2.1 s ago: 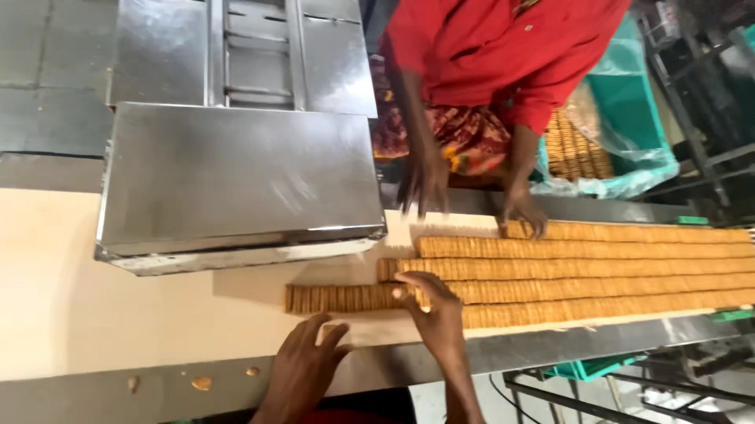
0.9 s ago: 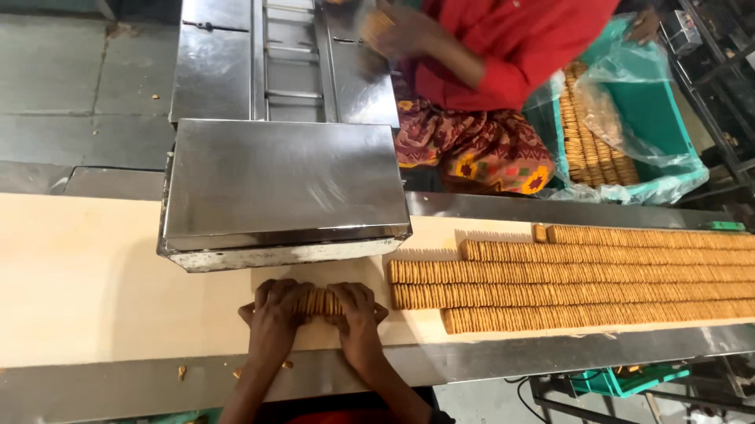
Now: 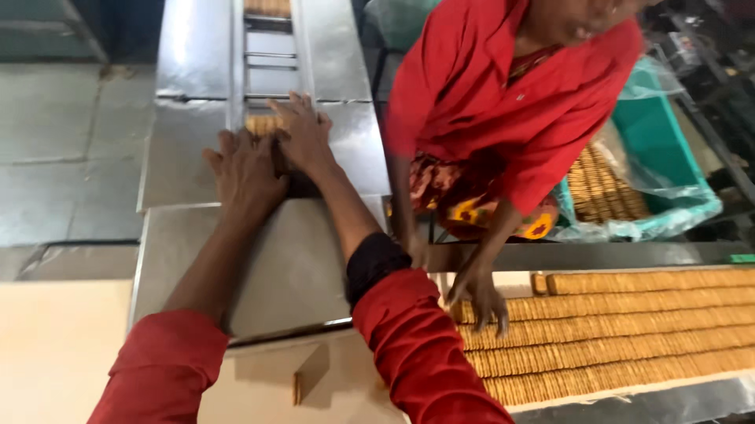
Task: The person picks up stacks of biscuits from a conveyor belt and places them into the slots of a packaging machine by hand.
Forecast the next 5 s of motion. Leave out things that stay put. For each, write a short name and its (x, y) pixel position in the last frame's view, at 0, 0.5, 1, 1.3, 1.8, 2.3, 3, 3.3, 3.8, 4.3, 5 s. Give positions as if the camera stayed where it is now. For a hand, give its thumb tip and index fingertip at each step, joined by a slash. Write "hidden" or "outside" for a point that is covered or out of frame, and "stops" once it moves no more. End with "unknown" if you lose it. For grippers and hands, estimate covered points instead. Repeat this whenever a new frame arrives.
stack of biscuits: (262, 212) (291, 115) (291, 115) (291, 115) hidden hidden hidden hidden hidden hidden hidden
stack of biscuits: (270, 124) (285, 75) (285, 75) (285, 75) hidden hidden hidden hidden hidden hidden hidden
few loose biscuits: (297, 387) (297, 387) (296, 404) (295, 414) (383, 413) hidden hidden hidden hidden hidden hidden
stack of biscuits: hidden hidden hidden hidden (433, 403) (408, 413) (379, 408) (376, 408) (370, 411) outside (269, 381)
stack of biscuits: hidden hidden hidden hidden (486, 404) (469, 416) (425, 409) (423, 407) (419, 407) outside (417, 348)
left hand: (284, 175)/(273, 145) (280, 150)/(268, 126) (315, 405)/(309, 379) outside/(308, 414) outside/(394, 415) outside/(407, 400) outside/(394, 393) outside/(395, 394) outside/(390, 393) outside/(378, 410) (299, 377)/(301, 340)
right hand: (277, 132)/(273, 102) (301, 157)/(311, 129) (363, 419)/(357, 374) outside outside/(505, 400) outside/(501, 395) outside/(424, 400) outside/(440, 397) outside/(436, 393) outside/(402, 414) (407, 369)/(399, 332)

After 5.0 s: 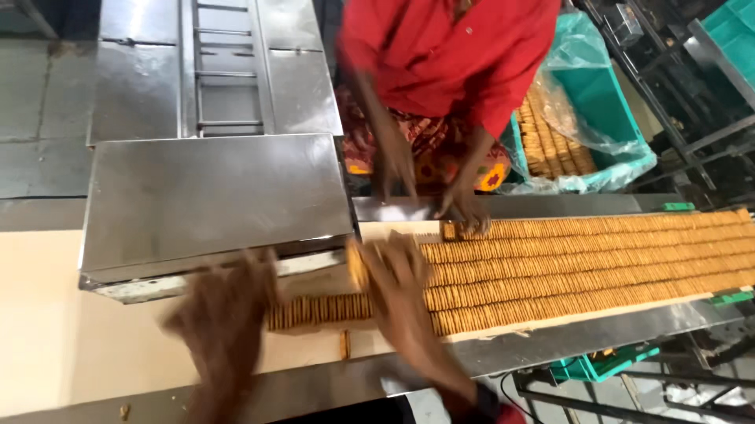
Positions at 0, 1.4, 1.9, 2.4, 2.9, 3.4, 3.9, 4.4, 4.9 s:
few loose biscuits: (344, 344) (344, 344) (344, 344) (344, 344) (344, 344) (344, 344) (344, 344) (329, 360) hidden
stack of biscuits: (291, 312) (279, 327) (268, 327) (234, 340) (248, 181) (239, 116) (207, 42) hidden hidden
stack of biscuits: (343, 307) (323, 329) (310, 330) (254, 350) (257, 129) (189, 20) (189, 20) hidden hidden
stack of biscuits: hidden hidden hidden hidden hidden hidden hidden (393, 350) (378, 342)
left hand: (266, 293)/(266, 255) (270, 342)/(262, 311) (273, 348)/(268, 312) (257, 355)/(247, 321) (271, 194)/(247, 152) (261, 134)/(252, 94) (274, 302)/(265, 274) (327, 379)/(333, 359) (365, 373)/(363, 350)
right hand: (366, 285)/(356, 245) (354, 326)/(350, 301) (342, 329)/(331, 305) (268, 351)/(262, 314) (265, 140)/(261, 111) (286, 83)/(270, 62) (334, 273)/(319, 260) (415, 375)/(445, 346) (407, 367)/(441, 339)

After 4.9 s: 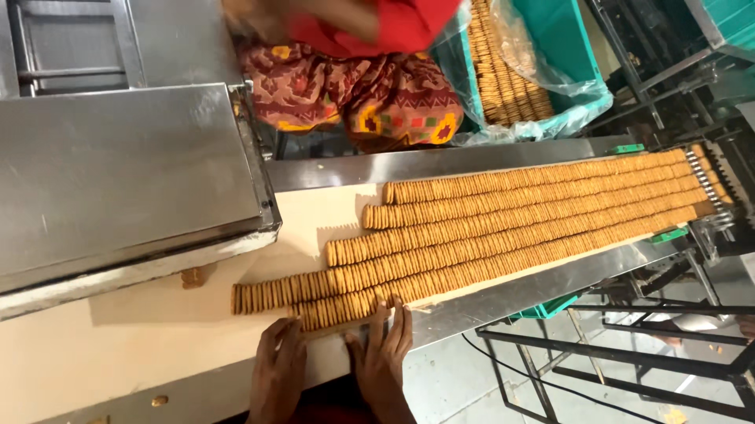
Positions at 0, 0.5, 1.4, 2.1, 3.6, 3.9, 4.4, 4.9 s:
stack of biscuits: (314, 314) (298, 320) (62, 244) (94, 67) hidden hidden hidden hidden
stack of biscuits: (360, 305) (347, 310) (253, 202) (84, 17) hidden hidden hidden hidden
stack of biscuits: (257, 297) (257, 297) (257, 297) (257, 297) (180, 327) (166, 331) (93, 367) outside
stack of biscuits: (307, 286) (307, 286) (307, 286) (307, 286) (249, 311) (227, 320) (168, 350) (108, 27)
left hand: (303, 348)/(298, 325) (324, 343)/(311, 310) (134, 275)/(98, 235) (130, 90)/(107, 42) (191, 348)/(179, 302) (199, 345)/(180, 306) (148, 358)/(135, 320) (89, 153)/(35, 100)
right hand: (347, 336)/(381, 304) (349, 331)/(351, 297) (259, 230)/(237, 189) (135, 3)/outside (280, 319)/(270, 283) (263, 322)/(245, 290) (168, 351)/(139, 311) (117, 67)/(88, 6)

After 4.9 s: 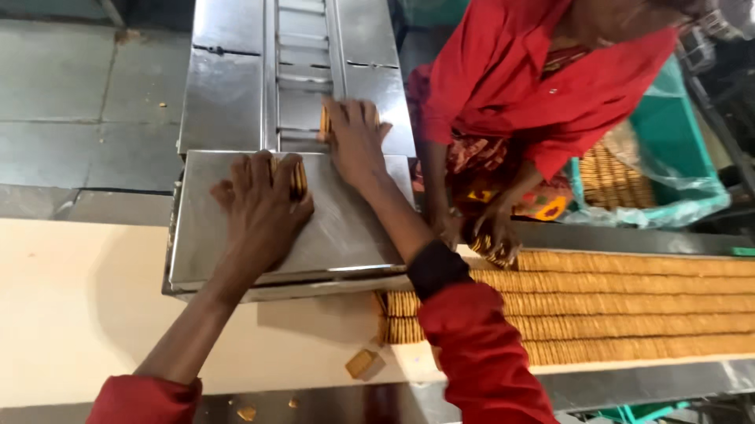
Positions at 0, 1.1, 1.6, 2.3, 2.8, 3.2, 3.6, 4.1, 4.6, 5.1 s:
few loose biscuits: (361, 363) (361, 363) (335, 378) hidden hidden hidden hidden hidden hidden hidden
stack of biscuits: (281, 177) (314, 93) hidden hidden hidden hidden hidden hidden hidden hidden
stack of biscuits: (344, 120) (315, 55) hidden hidden hidden hidden hidden hidden hidden hidden
stack of biscuits: hidden hidden (427, 370) (412, 361) (409, 363) (389, 381) (378, 369) (302, 164) (313, 116) (322, 79)
stack of biscuits: hidden hidden (468, 369) (463, 364) (450, 366) (433, 386) (426, 373) (319, 101) (311, 73) hidden
left hand: (310, 202)/(293, 163) (335, 195)/(330, 172) (327, 389)/(332, 383) (409, 391)/(407, 364) (423, 394)/(424, 354) (411, 403)/(410, 362) (387, 374)/(396, 339) (331, 184)/(311, 151) (309, 112)/(307, 83) (320, 375)/(312, 346)
right hand: (326, 141)/(324, 102) (379, 234)/(379, 219) (438, 406)/(466, 381) (441, 387)/(466, 358) (441, 387)/(447, 354) (433, 402)/(432, 366) (414, 381)/(418, 339) (304, 113)/(305, 84) (339, 101)/(338, 83) (417, 364)/(422, 334)

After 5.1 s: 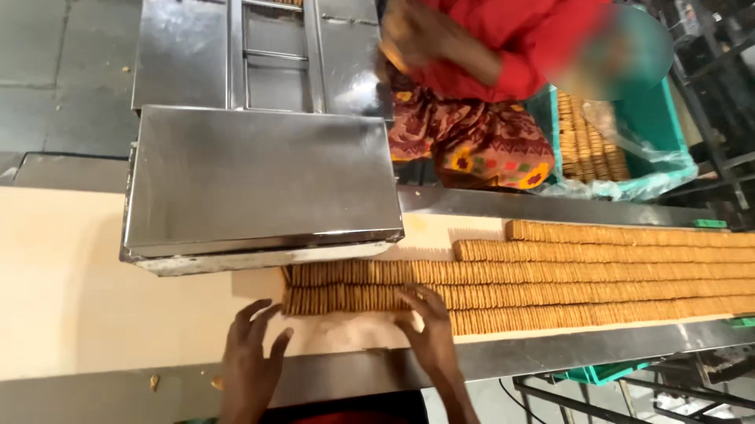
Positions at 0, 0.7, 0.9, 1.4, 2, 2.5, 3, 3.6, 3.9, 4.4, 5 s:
stack of biscuits: (309, 300) (308, 294) (304, 303) (271, 314) (254, 131) (276, 45) outside hidden hidden hidden hidden
stack of biscuits: (368, 298) (365, 294) (360, 302) (314, 309) (304, 50) outside hidden hidden hidden hidden hidden
stack of biscuits: (310, 274) (310, 274) (310, 274) (310, 274) (310, 274) (310, 274) (310, 274) (233, 281) (236, 277) (225, 283) (212, 322)
stack of biscuits: (363, 272) (363, 272) (363, 272) (363, 272) (363, 272) (363, 272) (363, 272) (282, 282) (283, 279) (273, 286) (252, 320)
left hand: (293, 328)/(283, 301) (332, 318)/(329, 290) (320, 328)/(318, 297) (282, 335)/(277, 298) (285, 147)/(259, 105) (291, 72)/(288, 21) (219, 306)/(208, 292) (246, 294)/(220, 264) (260, 294)/(248, 263) (253, 295)/(245, 261) (246, 329)/(234, 297)
right hand: (392, 314)/(397, 286) (375, 311)/(375, 282) (378, 311)/(364, 283) (298, 336)/(292, 297) (285, 69)/(280, 30) (314, 37)/(311, 15) (319, 324)/(331, 289) (266, 314)/(294, 276) (273, 296)/(298, 256) (266, 289)/(276, 256) (266, 319)/(247, 290)

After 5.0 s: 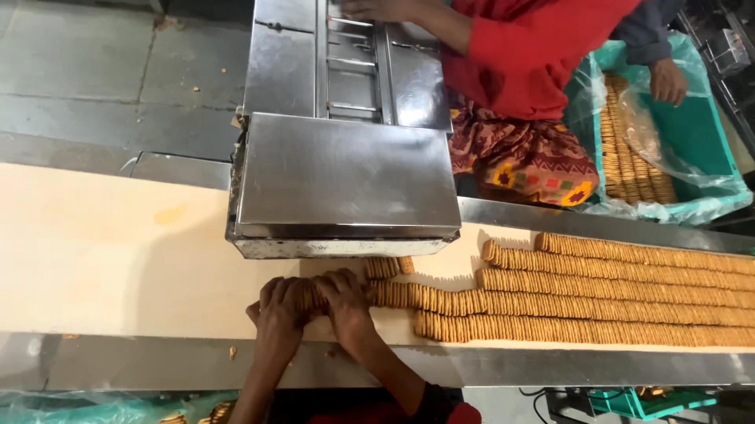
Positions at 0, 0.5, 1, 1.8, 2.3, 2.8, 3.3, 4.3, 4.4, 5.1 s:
stack of biscuits: (289, 297) (332, 291) (323, 292) (355, 83) (362, 33) hidden hidden hidden hidden hidden
stack of biscuits: (334, 291) (373, 346) (421, 313) (387, 0) (387, 0) hidden hidden hidden hidden hidden
stack of biscuits: hidden hidden hidden (408, 316) (408, 316) (392, 323) (387, 320) (370, 351) (356, 301) hidden
stack of biscuits: hidden hidden hidden hidden hidden (438, 324) (435, 323) (427, 358) (426, 310) (356, 58)
left hand: (308, 313)/(300, 282) (356, 311)/(353, 276) (338, 280)/(335, 261) (373, 116)/(368, 77) (331, 203)/(320, 191) (397, 349)/(385, 319) (396, 342)/(395, 311) (384, 339)/(382, 315) (374, 302)/(381, 290) (369, 96)/(359, 85)
right hand: (325, 305)/(312, 276) (350, 354)/(346, 326) (379, 321)/(381, 282) (382, 72)/(378, 47) (424, 254)/(423, 237) (413, 355)/(449, 333) (413, 340)/(427, 314) (414, 344)/(417, 304) (420, 318)/(422, 279) (369, 51)/(373, 28)

